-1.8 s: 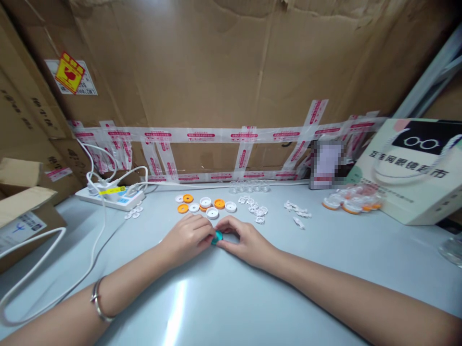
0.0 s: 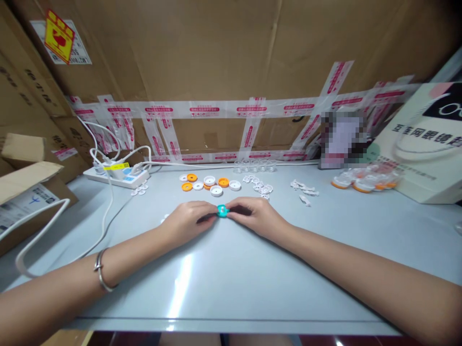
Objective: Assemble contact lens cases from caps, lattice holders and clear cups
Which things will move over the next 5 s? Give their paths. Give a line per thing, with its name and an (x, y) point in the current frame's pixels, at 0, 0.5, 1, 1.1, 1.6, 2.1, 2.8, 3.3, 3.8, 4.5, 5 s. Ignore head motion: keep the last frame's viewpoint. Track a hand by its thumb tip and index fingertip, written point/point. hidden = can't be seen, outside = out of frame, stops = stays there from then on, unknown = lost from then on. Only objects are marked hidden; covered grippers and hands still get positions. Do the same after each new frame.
small white gear: hidden hidden hidden hidden hidden hidden hidden (192, 212) (218, 214) stops
left hand: (214, 216)/(222, 214) (214, 215)/(225, 211) (215, 215)/(226, 212) (215, 215)/(226, 212) (215, 215)/(227, 212) (215, 217)/(225, 213) (192, 211)/(193, 208) (194, 215)/(199, 218) (213, 214)/(218, 219) (195, 200)/(199, 202) (186, 209)/(186, 210)
right hand: (229, 214)/(223, 211) (228, 212)/(220, 211) (228, 212)/(218, 210) (228, 213)/(219, 211) (228, 213)/(218, 212) (229, 213)/(219, 214) (227, 218)/(218, 202) (227, 222)/(217, 207) (225, 222)/(218, 208) (226, 223)/(219, 210) (228, 215)/(221, 202)

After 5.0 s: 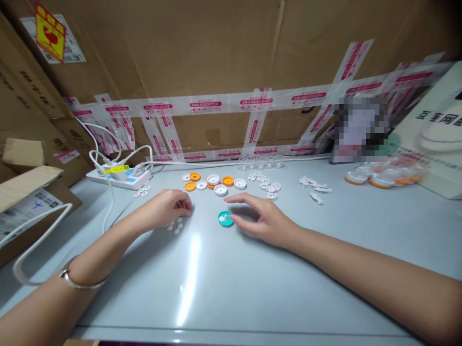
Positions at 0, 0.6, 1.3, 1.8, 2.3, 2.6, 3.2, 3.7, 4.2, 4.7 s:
small white gear: hidden (229, 203) (226, 215) (226, 216) (225, 217) (226, 217) (230, 218) stops
white round screw cap: (213, 180) (213, 180) (213, 180) (213, 180) (213, 180) (213, 180) (213, 180) (214, 180) (211, 185) (216, 208)
left hand: (189, 212)/(189, 212) (224, 205)/(229, 206) (224, 220)/(226, 221) (224, 221)/(226, 223) (224, 222)/(225, 224) (224, 222)/(226, 223) (224, 222)/(226, 221) (213, 186)/(224, 175) (211, 186)/(218, 175) (219, 211)/(222, 202)
right hand: (234, 219)/(226, 205) (234, 208)/(227, 204) (236, 214)/(229, 217) (235, 218)/(226, 220) (235, 218)/(226, 221) (235, 218)/(225, 223) (232, 228)/(226, 209) (231, 233)/(224, 214) (232, 230)/(226, 214) (234, 228)/(227, 217)

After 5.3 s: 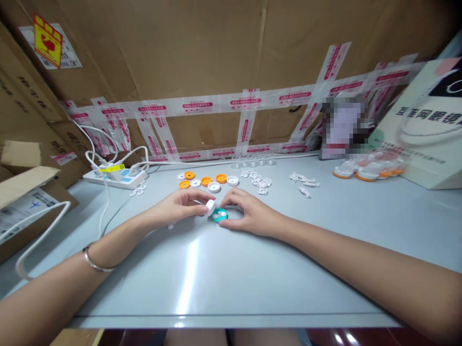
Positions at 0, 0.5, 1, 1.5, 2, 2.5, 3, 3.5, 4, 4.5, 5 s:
white round screw cap: (210, 207) (215, 208) (220, 211) (220, 213) (220, 214) (220, 214) (219, 214) (219, 212) (216, 214) stops
white lattice holder stem: hidden hidden hidden hidden hidden hidden hidden (294, 177) (289, 180) (221, 188) (204, 188)
left hand: (210, 210)/(216, 201) (215, 214)/(220, 204) (222, 218)/(223, 212) (222, 220)/(224, 215) (222, 222)/(224, 216) (225, 223)/(221, 216) (222, 220)/(226, 211) (223, 223)/(225, 204) (222, 222)/(222, 209) (213, 206)/(217, 185) (197, 192)/(199, 191)
right hand: (222, 223)/(220, 211) (220, 226)/(225, 214) (220, 226)/(226, 215) (221, 226)/(222, 214) (223, 225)/(221, 215) (223, 226)/(221, 214) (231, 220)/(222, 214) (294, 165)/(297, 165) (291, 180)/(291, 180) (223, 188)/(228, 196) (261, 170)/(266, 173)

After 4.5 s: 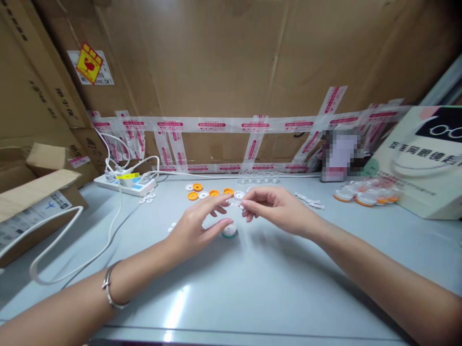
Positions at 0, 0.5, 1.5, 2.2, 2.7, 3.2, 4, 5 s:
white lattice holder stem: (238, 204) (223, 203) (226, 210) (231, 212) (227, 214) (231, 216) stops
white lattice basket cover: hidden (271, 200) (268, 200) (235, 211) (230, 214) (233, 215) stops
left hand: (229, 220)/(234, 201) (216, 206)/(218, 205) (220, 212)/(223, 210) (226, 218)/(227, 216) (230, 221)/(233, 214) (231, 224)/(233, 215) (233, 223)/(231, 215) (230, 226)/(231, 218)
right hand: (240, 204)/(242, 212) (270, 188)/(274, 191) (262, 198)/(267, 200) (240, 214)/(239, 215) (233, 216)/(235, 215) (238, 216)/(235, 213) (236, 214)/(239, 214) (231, 218)/(235, 214)

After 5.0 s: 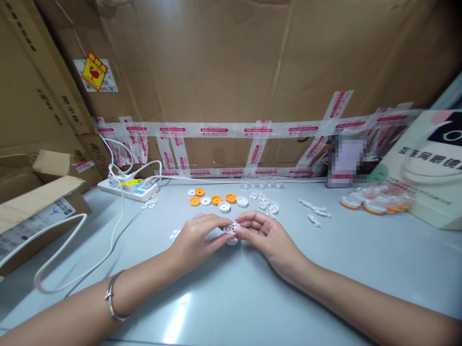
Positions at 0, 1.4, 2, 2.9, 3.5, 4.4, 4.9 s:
white lattice holder stem: (232, 229) (227, 217) (229, 219) (233, 225) (233, 226) (237, 232) (233, 226)
white lattice basket cover: (235, 228) (230, 217) (231, 219) hidden hidden hidden hidden
white lattice basket cover: hidden (274, 207) (257, 205) (238, 225) (236, 226) (240, 230) (236, 225)
left hand: (233, 236)/(234, 228) (221, 220)/(224, 219) (221, 220)/(225, 220) (229, 227)/(228, 229) (228, 231)/(228, 232) (229, 237)/(233, 235) (229, 233)/(230, 230)
right hand: (234, 229)/(238, 223) (270, 208)/(274, 207) (255, 205)/(259, 207) (237, 231)/(233, 224) (233, 233)/(233, 225) (232, 241)/(243, 231) (234, 234)/(235, 221)

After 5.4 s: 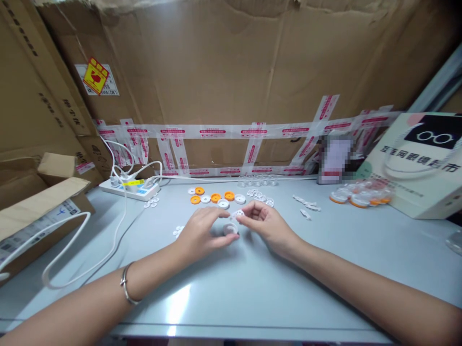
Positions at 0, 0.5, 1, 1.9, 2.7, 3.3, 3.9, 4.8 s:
white lattice holder stem: (236, 215) (232, 219) stops
white lattice basket cover: (238, 213) (233, 218) stops
left hand: (234, 236)/(230, 221) (235, 238)/(229, 228) (237, 237)/(231, 222) (230, 224)/(230, 227) (235, 237)/(230, 227) stops
right hand: (234, 218)/(242, 215) (232, 223)/(227, 217) (234, 226)/(232, 218) (234, 233)/(234, 216) (232, 225)/(228, 222) (232, 224)/(227, 222) (231, 227)/(226, 226) (245, 192)/(244, 184)

